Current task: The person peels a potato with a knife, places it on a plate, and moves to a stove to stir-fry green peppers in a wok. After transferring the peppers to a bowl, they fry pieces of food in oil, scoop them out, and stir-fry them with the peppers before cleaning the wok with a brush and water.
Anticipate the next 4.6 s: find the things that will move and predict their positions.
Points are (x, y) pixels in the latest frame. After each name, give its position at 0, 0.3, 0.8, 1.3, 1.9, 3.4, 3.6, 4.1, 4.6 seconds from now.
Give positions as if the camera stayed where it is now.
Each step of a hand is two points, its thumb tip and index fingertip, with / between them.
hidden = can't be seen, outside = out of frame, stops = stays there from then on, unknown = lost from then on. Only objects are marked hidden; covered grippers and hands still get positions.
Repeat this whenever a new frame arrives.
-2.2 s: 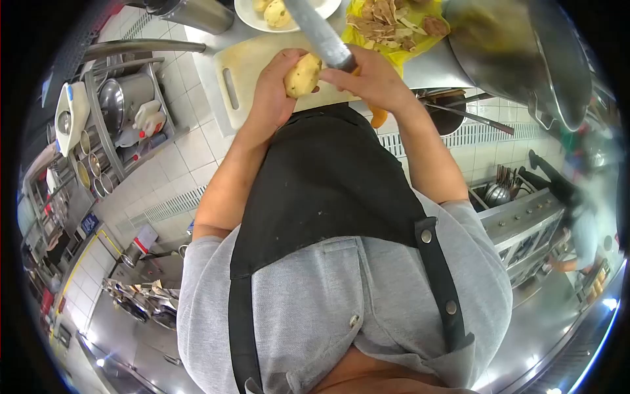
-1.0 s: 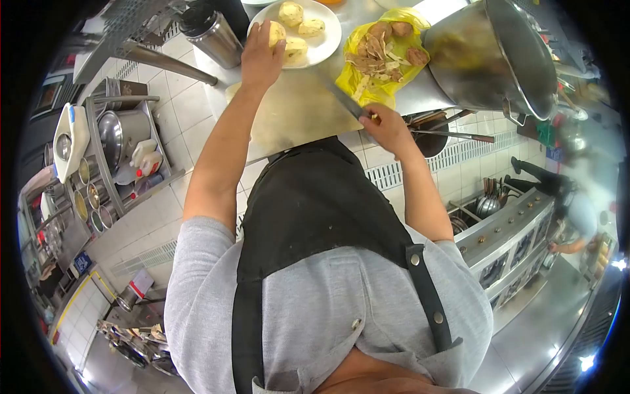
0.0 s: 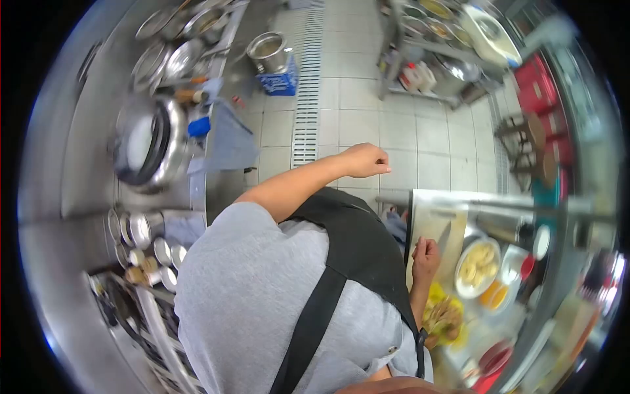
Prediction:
blue cloth: (199, 127) (199, 127) (199, 127) (197, 123) (206, 119) (162, 126) (167, 113) (170, 95) (171, 77)
long steel ladle with wooden grip: (182, 82) (182, 82) (182, 82) (173, 84) (163, 75) (149, 87) (141, 78) (132, 71) (156, 43)
black wok: (141, 138) (141, 138) (141, 138) (141, 138) (141, 138) (139, 134) (138, 129) (142, 106) (151, 77)
left hand: (388, 170)/(385, 164) (287, 111)/(296, 110) (197, 135)/(195, 135) (197, 117)/(191, 131) (195, 114)/(200, 117) (155, 120)/(158, 121) (159, 107)/(161, 110) (164, 88)/(166, 91) (168, 71)/(165, 78)
right hand: (422, 237)/(418, 246) (347, 138)/(350, 145) (221, 76)/(222, 73) (190, 83)/(189, 80) (193, 59)/(187, 60) (171, 65)/(175, 63) (160, 59)/(163, 58) (145, 50)/(148, 50) (170, 32)/(171, 32)

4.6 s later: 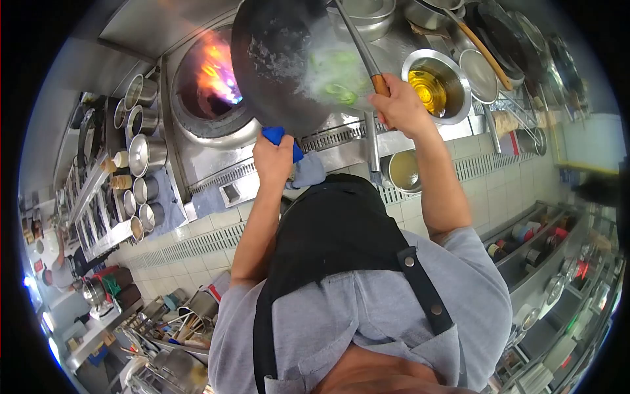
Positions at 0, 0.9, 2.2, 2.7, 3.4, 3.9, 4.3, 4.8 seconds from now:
blue cloth: (282, 142) (209, 157) (246, 190) stops
long steel ladle with wooden grip: (358, 41) (309, 80) (313, 112) stops
black wok: (295, 61) (221, 82) (216, 79) stops
left hand: (285, 137)/(277, 132) (206, 146)/(208, 146) (230, 206)/(220, 191) (225, 248)/(222, 243) (247, 230)/(246, 222) (351, 227)/(348, 219) (430, 222)/(426, 219) (494, 220)/(489, 214)
right hand: (370, 97)/(375, 92) (305, 145)/(308, 134) (295, 171)/(300, 165) (318, 163)/(314, 163) (351, 223)/(351, 223) (393, 257)/(391, 257) (459, 275)/(456, 273) (524, 310)/(523, 309)

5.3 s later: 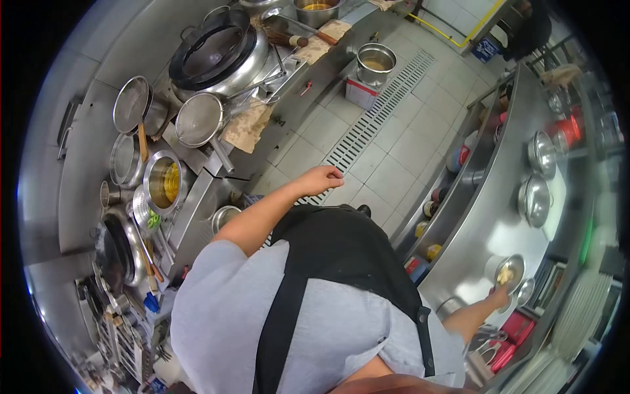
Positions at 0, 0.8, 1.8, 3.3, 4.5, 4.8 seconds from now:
shallow steel bowl: (509, 273) (440, 132) (209, 106) (179, 137) (502, 225) (502, 225)
pale battered food pieces: (505, 276) (434, 131) (215, 114) (207, 50) stops
left hand: (342, 182)/(340, 179) (361, 116)/(364, 114) (202, 117)/(205, 117) (184, 148)/(187, 151) (483, 223)/(474, 222) (495, 268)/(485, 267)
right hand: (507, 282)/(503, 287) (457, 143)/(460, 143) (288, 105)/(295, 113) (258, 23)/(255, 38) (323, 214)/(323, 217) (328, 229)/(324, 229)

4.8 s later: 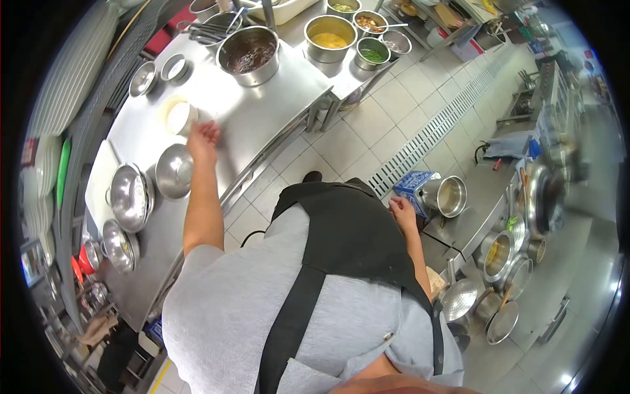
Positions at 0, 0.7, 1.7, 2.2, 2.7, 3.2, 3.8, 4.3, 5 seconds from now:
long steel ladle with wooden grip: (526, 200) (526, 200) (523, 201) (534, 209) (524, 225) (547, 216) (565, 200) (536, 218) (530, 197)
left hand: (192, 123)/(205, 124) (223, 111)/(235, 122) (490, 94)/(488, 90) (500, 152)/(503, 158) (495, 156)/(491, 156) (557, 168)/(557, 172) (561, 169)/(561, 171) (559, 169)/(560, 172) (548, 148)/(547, 151)
right hand: (391, 200)/(391, 198) (420, 171)/(419, 177) (529, 180)/(523, 191) (543, 195)/(539, 198) (529, 202)/(524, 202) (552, 197)/(548, 198) (570, 186)/(570, 184) (542, 203)/(538, 203) (539, 178)/(538, 179)

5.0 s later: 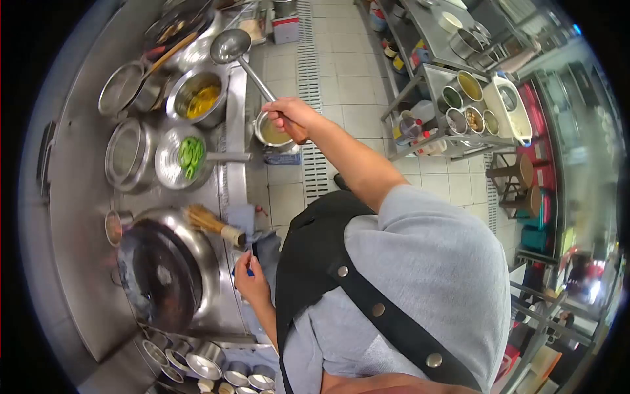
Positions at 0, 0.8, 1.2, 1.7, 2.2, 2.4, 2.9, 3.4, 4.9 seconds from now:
long steel ladle with wooden grip: (258, 84) (479, 48) (482, 43) (481, 38) (484, 37) (482, 37) (477, 35) (434, 9) (170, 245)
left hand: (252, 259)/(248, 254) (346, 115)/(343, 112) (343, 115)/(339, 114) (348, 117)/(344, 115) (345, 117)/(341, 115) (344, 119)/(341, 117) (339, 124)/(336, 122) (312, 161)/(308, 162) (264, 228)/(263, 222)
right hand: (267, 106)/(265, 110) (477, 54)/(477, 57) (488, 46)/(488, 49) (489, 39)/(486, 41) (488, 41)/(485, 42) (490, 43)/(487, 43) (482, 40)/(480, 41) (449, 24)/(435, 18) (182, 235)/(172, 237)

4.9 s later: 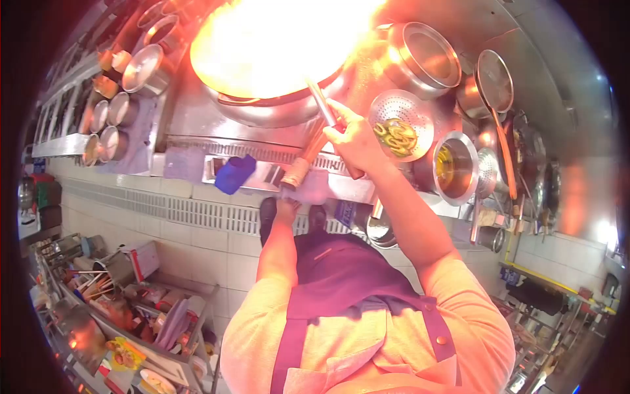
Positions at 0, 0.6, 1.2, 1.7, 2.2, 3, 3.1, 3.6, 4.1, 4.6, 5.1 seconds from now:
long steel ladle with wooden grip: (321, 103) (334, 107) (268, 145) (258, 133) (253, 100) (340, 105) (372, 117) (439, 122) (288, 68) (327, 94) (375, 121)
sliced green peppers: (397, 136) (397, 136) (397, 136) (397, 136) (397, 136) (397, 136) (397, 136) (387, 118) (264, 21) (272, 52) (272, 52)
perforated steel skimmer: (401, 125) (401, 125) (401, 125) (401, 125) (401, 125) (401, 125) (402, 127) (395, 104) (279, 10) outside (400, 127)
left hand: (287, 191)/(294, 190) (292, 212)/(292, 212) (210, 280)/(211, 279) (193, 278)/(194, 276) (197, 290)/(198, 290) (384, 215)/(383, 208) (393, 212)/(391, 208) (359, 187)/(353, 186) (212, 91)/(208, 91) (201, 87)/(191, 80) (371, 174)/(366, 177)
right hand: (330, 133)/(330, 108) (345, 163)/(348, 148) (271, 160)/(274, 158) (257, 153)/(262, 152) (267, 143)/(273, 130) (350, 182)/(356, 174) (367, 199)/(368, 193) (423, 211)/(414, 195) (302, 147)/(312, 112) (312, 170)/(320, 149) (375, 204)/(377, 172)

